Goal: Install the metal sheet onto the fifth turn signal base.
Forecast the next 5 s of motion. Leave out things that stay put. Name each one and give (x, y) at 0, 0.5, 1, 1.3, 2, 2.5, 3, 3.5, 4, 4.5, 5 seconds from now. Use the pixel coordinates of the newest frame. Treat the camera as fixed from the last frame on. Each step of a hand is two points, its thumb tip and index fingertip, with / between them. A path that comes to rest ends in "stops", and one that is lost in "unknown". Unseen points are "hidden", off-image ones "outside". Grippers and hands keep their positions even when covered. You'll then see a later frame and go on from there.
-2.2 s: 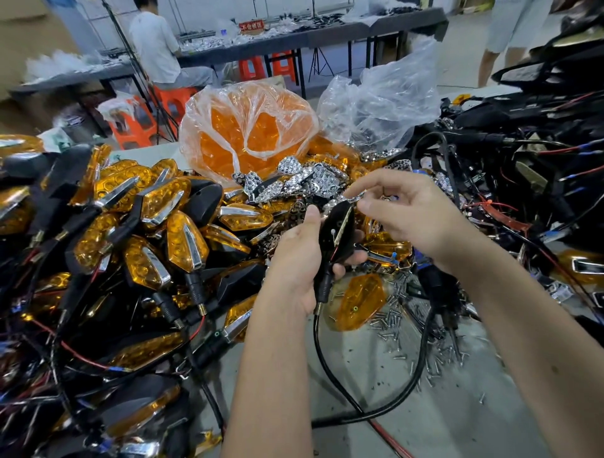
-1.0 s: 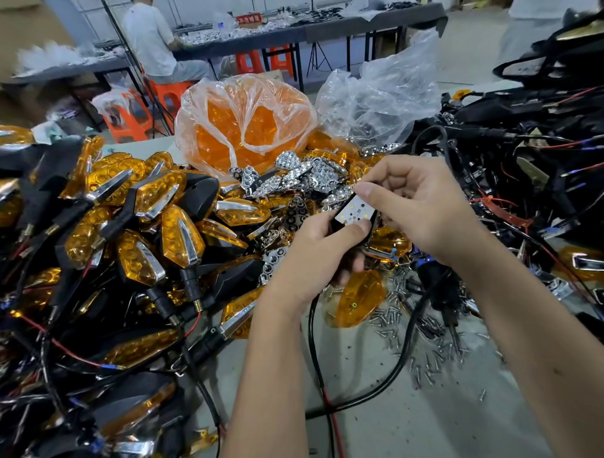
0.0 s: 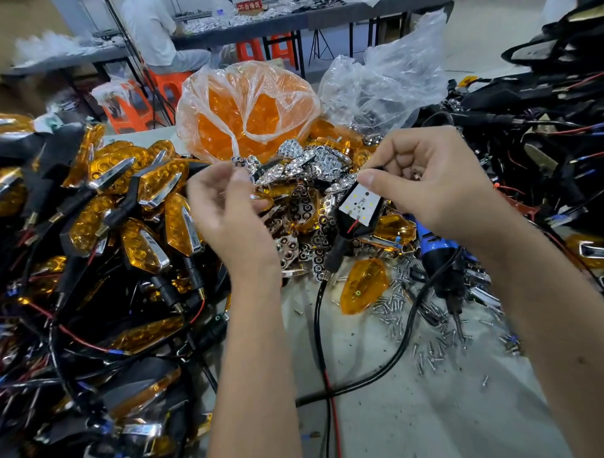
black turn signal base with cable: (357, 213) (357, 208) (356, 223) (361, 245) (370, 231) (333, 217) (329, 210) (334, 216) (331, 211) (312, 190) (325, 193)
white LED board: (361, 204) (360, 197) (360, 210) (361, 238) (370, 223) (331, 210) (323, 203) hidden hidden hidden hidden
chrome multi-hole reflector: hidden hidden hidden hidden hidden (392, 187) (369, 179) (336, 204) (329, 200) (310, 182) (324, 189)
left hand: (243, 174)/(234, 168) (333, 190)/(337, 212) (362, 221)/(369, 211) (370, 226)/(377, 212) (371, 209)/(383, 201) (328, 201)/(335, 201) (324, 195)/(329, 192) (323, 193)/(341, 187) (322, 185)/(341, 178) (308, 167)/(318, 162) (303, 189)/(310, 176)
right hand: (358, 176)/(367, 185) (363, 169)/(370, 179) (358, 185)/(365, 191) (356, 209)/(363, 217) (357, 184)/(365, 202) (372, 174)/(378, 144) (370, 144)/(373, 160) (339, 205)/(311, 167) (337, 201)/(318, 175) (326, 184)/(341, 213) (344, 186)/(354, 216)

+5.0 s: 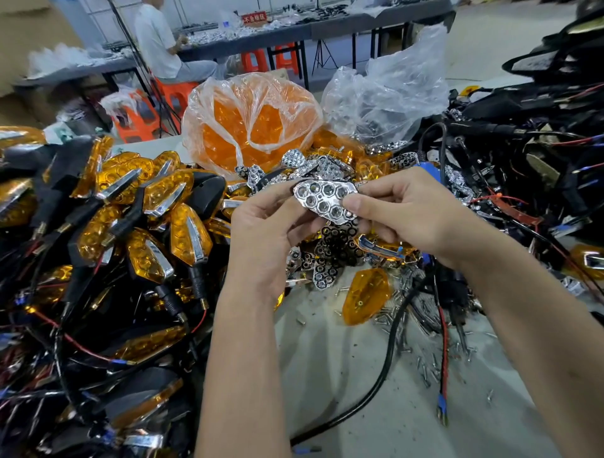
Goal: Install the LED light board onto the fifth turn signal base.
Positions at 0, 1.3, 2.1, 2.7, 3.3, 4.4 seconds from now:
black turn signal base with cable: (327, 204) (331, 203) (333, 192) (335, 201) (338, 210) (359, 211)
chrome multi-hole reflector: (326, 200) (328, 201) (327, 185) (333, 195) (336, 205) (360, 206)
left hand: (305, 200)/(312, 188) (317, 198)/(319, 182) (328, 190)/(335, 190) (337, 200)/(334, 193) (325, 207)/(342, 190) (352, 221)/(350, 193)
right hand: (346, 197)/(356, 226) (346, 205)/(339, 208) (335, 201)/(357, 198) (342, 215)/(342, 192) (338, 217)/(327, 198) (363, 163)/(346, 178)

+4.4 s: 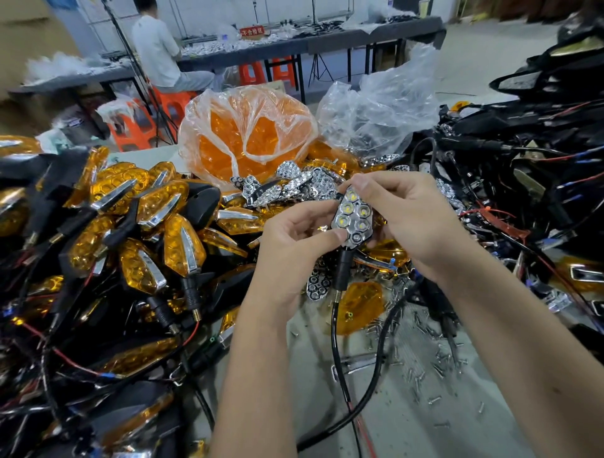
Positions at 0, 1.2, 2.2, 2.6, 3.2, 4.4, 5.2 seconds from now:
black turn signal base with cable: (352, 223) (340, 215) (341, 234) (320, 239) (296, 234) (303, 229) (314, 241)
chrome multi-hole reflector: (353, 218) (340, 209) (343, 232) (323, 236) (301, 234) (302, 227) hidden
orange lens: (359, 307) (359, 307) (359, 307) (359, 307) (358, 302) (345, 188) (310, 229)
left hand: (345, 233)/(343, 205) (351, 196)/(340, 228) (353, 222)/(351, 225) (326, 217)/(341, 222) (289, 205)/(307, 220) (289, 194)/(306, 196) (301, 214)/(316, 214)
right hand: (356, 177)/(339, 191) (360, 187)/(343, 188) (352, 210)/(333, 207) (338, 201)/(336, 181) (353, 298)/(358, 289) (343, 184)/(344, 152) (308, 231)/(307, 218)

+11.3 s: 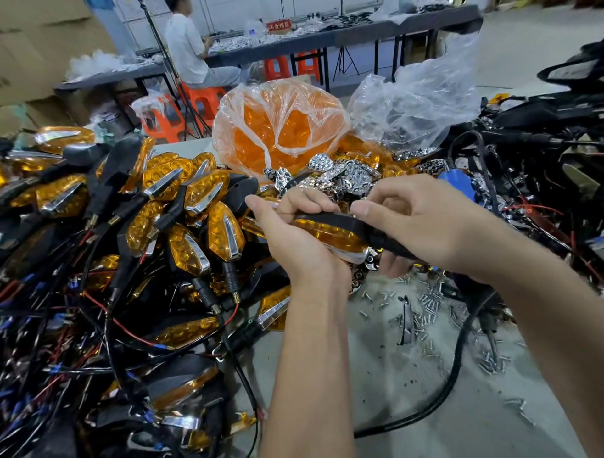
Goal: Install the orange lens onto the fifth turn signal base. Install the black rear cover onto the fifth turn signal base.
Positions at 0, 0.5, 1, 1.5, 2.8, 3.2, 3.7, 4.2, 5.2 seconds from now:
black turn signal base with cable: (335, 227) (337, 213) (371, 170) (402, 186) (377, 197) (379, 202) (375, 221) (375, 235) (334, 229)
orange lens: (330, 238) (331, 226) (365, 182) (398, 191) (377, 213) (377, 213) (373, 220) (373, 224) hidden
right hand: (349, 207)/(363, 227) (338, 243)/(358, 215) (374, 182)/(368, 180) (383, 160)/(402, 187) (354, 211)/(368, 186) (352, 213)/(363, 199) (358, 214)/(361, 221) (363, 200)/(358, 234) (343, 244)/(363, 235)

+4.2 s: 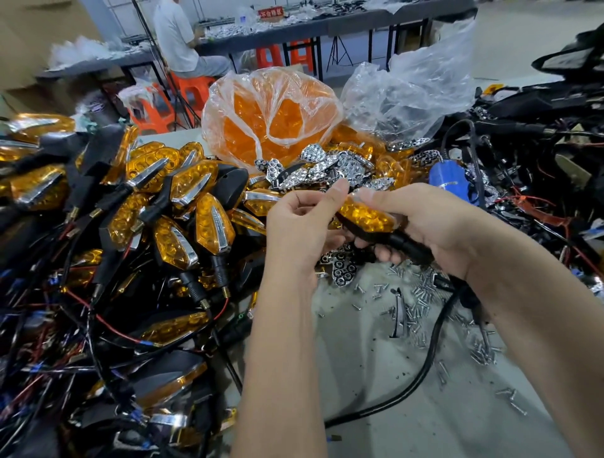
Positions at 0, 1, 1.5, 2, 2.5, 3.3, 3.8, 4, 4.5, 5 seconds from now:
black turn signal base with cable: (368, 227) (325, 220) (286, 199) (298, 217) (332, 232) (346, 227) (349, 227) (348, 226) (353, 225) (353, 227)
small silver screw: hidden hidden hidden hidden (379, 218) (351, 202) (354, 203) (353, 204) (362, 198) hidden
left hand: (341, 180)/(331, 202) (263, 177)/(324, 204) (286, 164)/(298, 163) (309, 186)/(313, 192) (343, 179)/(350, 210) (340, 185)/(368, 209) (342, 186)/(371, 212) (341, 187)/(371, 213) (347, 184)/(376, 213) (346, 185)/(375, 217)
right hand: (356, 190)/(350, 226) (335, 236)/(355, 227) (361, 187)/(372, 236) (371, 286)/(375, 284) (379, 209)/(384, 219) (355, 195)/(356, 207) (360, 198)/(360, 208) (357, 198)/(359, 208) (365, 190)/(373, 202) (430, 203)/(483, 174)

